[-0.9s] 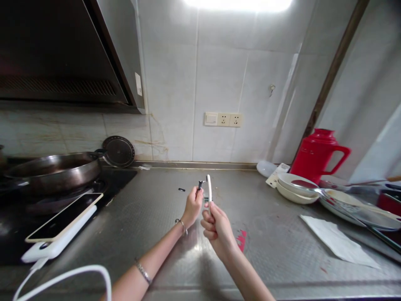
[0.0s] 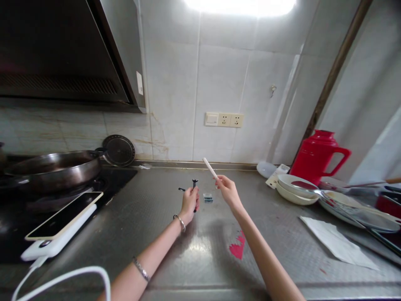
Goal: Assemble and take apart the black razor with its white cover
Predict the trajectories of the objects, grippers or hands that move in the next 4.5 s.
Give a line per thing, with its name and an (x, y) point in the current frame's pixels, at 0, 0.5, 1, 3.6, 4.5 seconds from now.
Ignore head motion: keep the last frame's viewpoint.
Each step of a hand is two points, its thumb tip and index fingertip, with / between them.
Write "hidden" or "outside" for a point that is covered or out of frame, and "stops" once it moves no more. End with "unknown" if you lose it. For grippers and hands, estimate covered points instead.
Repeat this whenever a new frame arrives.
black and silver razor handle: (194, 192) (195, 196) (195, 194) (196, 188) (188, 187)
white toothbrush: (215, 176) (207, 186) (214, 188) (218, 186) (220, 178)
left hand: (199, 186)/(198, 192) (200, 188)/(199, 195) (199, 188)/(199, 194) (200, 188)/(201, 191) (193, 181)/(193, 186)
right hand: (215, 177)/(213, 181) (209, 185)/(212, 192) (214, 185)/(217, 193) (218, 184)/(220, 191) (220, 183)/(218, 182)

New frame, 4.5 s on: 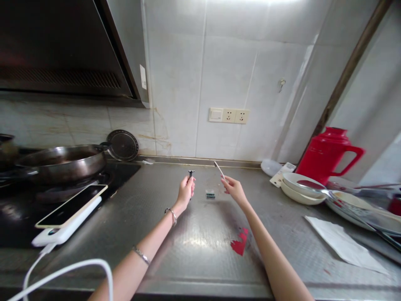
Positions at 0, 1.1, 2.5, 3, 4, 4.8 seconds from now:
black and silver razor handle: (190, 182) (192, 184) (193, 184) (194, 184) (199, 186) (201, 186)
white toothbrush: (222, 175) (202, 209) stops
dark razor cartridge: (211, 195) (211, 195) (209, 193) (209, 187) (205, 175) (202, 176)
left hand: (194, 177)/(195, 181) (196, 179)/(197, 184) (198, 180)/(198, 186) (198, 181)/(198, 186) (203, 188)/(201, 187) (206, 189)/(204, 187)
right hand: (222, 179)/(220, 178) (203, 201)/(206, 205) (213, 192)/(211, 196) (211, 188)/(209, 191) (209, 177)/(207, 177) (207, 178)/(205, 177)

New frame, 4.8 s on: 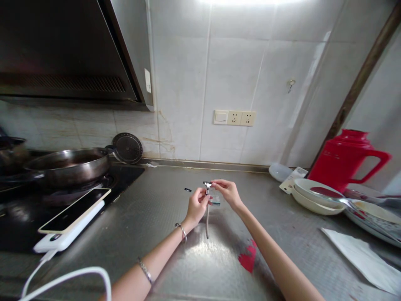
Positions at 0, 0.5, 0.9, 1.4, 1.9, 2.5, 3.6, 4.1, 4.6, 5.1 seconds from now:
black and silver razor handle: (206, 192) (207, 193) (207, 193) (208, 193) (208, 193) (202, 191) (202, 199) (201, 206) stops
dark razor cartridge: (207, 182) (207, 183) (207, 183) (207, 184) (207, 183) (205, 178) (200, 186) (200, 194) stops
left hand: (211, 195)/(209, 193) (211, 196)/(209, 194) (212, 195)/(209, 194) (212, 195)/(209, 195) (212, 195)/(209, 195) (204, 186)/(206, 186) (184, 180)/(186, 180) (182, 181)/(185, 180) (185, 185)/(187, 181) (190, 191)/(189, 186)
right hand: (213, 184)/(210, 183) (213, 184)/(211, 183) (213, 184)/(211, 182) (213, 184)/(212, 184) (213, 184)/(212, 183) (216, 180)/(214, 182) (205, 205)/(209, 212) (204, 211)/(205, 210) (207, 202)/(209, 209) (222, 193)/(223, 200)

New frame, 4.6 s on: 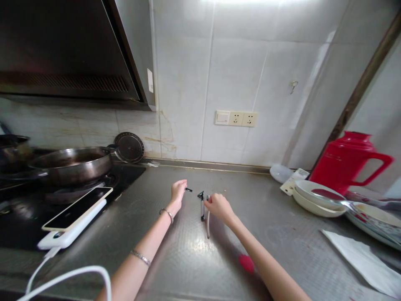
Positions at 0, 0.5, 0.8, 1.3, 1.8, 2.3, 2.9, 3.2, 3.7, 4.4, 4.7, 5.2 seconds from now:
dark razor cartridge: (189, 190) (189, 190) (190, 189) (190, 190) (191, 190) (198, 188) (208, 185) (210, 188) (213, 185) (211, 187) (211, 190) (217, 198)
left hand: (186, 185)/(188, 181) (191, 191)/(190, 186) (194, 191)/(188, 188) (193, 192)/(188, 187) (193, 190)/(188, 187) (200, 178)/(201, 179) (205, 182)/(210, 187) (208, 186)/(213, 191) (208, 188)/(212, 194) (208, 187)/(208, 191) (206, 187)/(206, 192) (204, 200)/(198, 206)
right hand: (208, 202)/(209, 209) (223, 194)/(223, 201) (222, 196)/(221, 199) (222, 197)/(220, 199) (221, 197)/(220, 199) (219, 189)/(217, 186) (213, 190)/(210, 185) (211, 192)/(208, 186) (212, 188)/(210, 183) (214, 189)/(214, 188) (215, 191)/(214, 191) (221, 199)/(221, 200)

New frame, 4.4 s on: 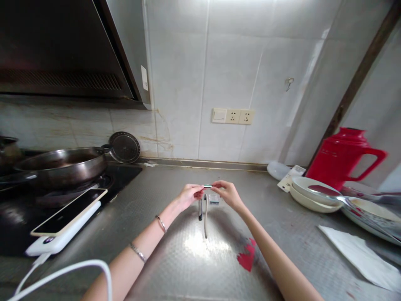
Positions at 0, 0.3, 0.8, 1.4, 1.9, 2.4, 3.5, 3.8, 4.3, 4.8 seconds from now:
dark razor cartridge: (207, 186) (207, 189) (214, 198) stops
left hand: (205, 187)/(205, 190) (204, 186)/(203, 191) (202, 199)/(196, 206) (204, 204)/(198, 210) stops
right hand: (212, 188)/(211, 187) (212, 190)/(212, 190) (219, 198)/(219, 199) (218, 199)/(218, 198) (219, 199)/(219, 199) (219, 199)/(219, 200) (219, 196)/(218, 196) (218, 198)/(217, 198) (218, 199)/(217, 199) (221, 194)/(220, 193)

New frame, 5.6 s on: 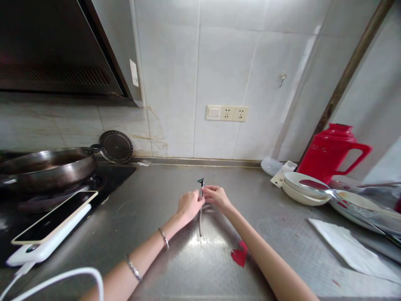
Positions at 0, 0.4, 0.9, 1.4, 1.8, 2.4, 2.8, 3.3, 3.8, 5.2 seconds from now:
black and silver razor handle: (201, 193) (208, 195) (248, 194) (251, 197) (254, 201) stops
white toothbrush: (200, 216) (200, 216) (200, 216) (201, 212) (201, 204) (219, 201) (264, 201) (264, 203) stops
dark razor cartridge: (209, 197) (209, 197) (209, 197) (209, 197) (209, 197) (209, 197) (209, 197) (209, 197) (209, 197) (244, 192)
dark razor cartridge: (200, 181) (206, 179) (241, 184) (244, 187) (244, 187) (244, 187) (244, 187) (244, 187) (244, 187) hidden
clear plastic cartridge case: (209, 198) (209, 198) (209, 198) (209, 198) (209, 198) (209, 198) (209, 198) (209, 198) (209, 198) (244, 192)
left hand: (202, 197)/(199, 200) (205, 196)/(201, 202) (204, 207)/(198, 210) (201, 207)/(198, 210) (202, 200)/(199, 203) (208, 198)/(203, 198) (207, 201)/(207, 192) (207, 201)/(205, 185) (206, 201)/(204, 184) (204, 205)/(202, 192)
right hand: (202, 188)/(203, 189) (209, 187)/(207, 189) (245, 190)/(245, 191) (251, 192)/(249, 190) (211, 186)/(211, 186) (216, 189)/(216, 193) (257, 191)/(258, 196) (258, 193)/(257, 192) (261, 191)/(261, 192) (249, 202)/(243, 190)

